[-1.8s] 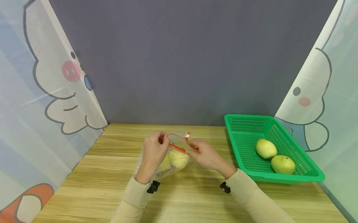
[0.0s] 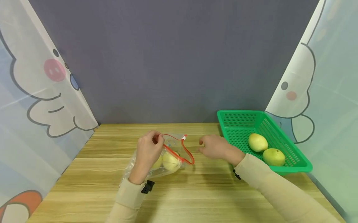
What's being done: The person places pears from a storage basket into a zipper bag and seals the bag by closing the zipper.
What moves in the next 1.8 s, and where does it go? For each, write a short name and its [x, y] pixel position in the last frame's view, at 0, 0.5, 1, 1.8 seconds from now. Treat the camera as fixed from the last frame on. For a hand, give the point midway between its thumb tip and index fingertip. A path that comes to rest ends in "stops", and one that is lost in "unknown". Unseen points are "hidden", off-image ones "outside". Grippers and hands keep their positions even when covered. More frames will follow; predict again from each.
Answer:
right hand: [198, 149] [212, 134] [223, 124] [236, 121]

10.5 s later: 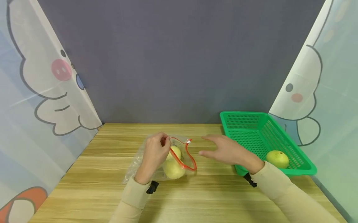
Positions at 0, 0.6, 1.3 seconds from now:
left hand: [168, 142] [168, 142] [162, 135]
right hand: [201, 147] [220, 138] [244, 137]

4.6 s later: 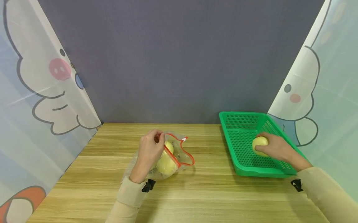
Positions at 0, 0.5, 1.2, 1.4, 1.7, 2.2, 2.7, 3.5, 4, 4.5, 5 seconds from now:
yellow-green pear: [262, 146] [262, 142] [256, 138] [252, 136] [245, 135] [232, 134] [215, 138] [194, 149] [186, 154] [179, 151] [173, 147]
right hand: [258, 143] [259, 138] [253, 133] [249, 131] [241, 131] [228, 130] [210, 135] [188, 148] [180, 153] [176, 150] [180, 148]

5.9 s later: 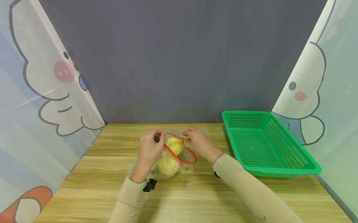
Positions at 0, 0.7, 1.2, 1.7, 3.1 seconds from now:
clear zipper bag with red seal: [166, 156] [164, 156] [163, 157] [171, 141] hidden
left hand: [163, 136] [175, 160] [171, 173] [149, 146] unknown
right hand: [184, 140] [185, 140] [187, 140] [193, 134] unknown

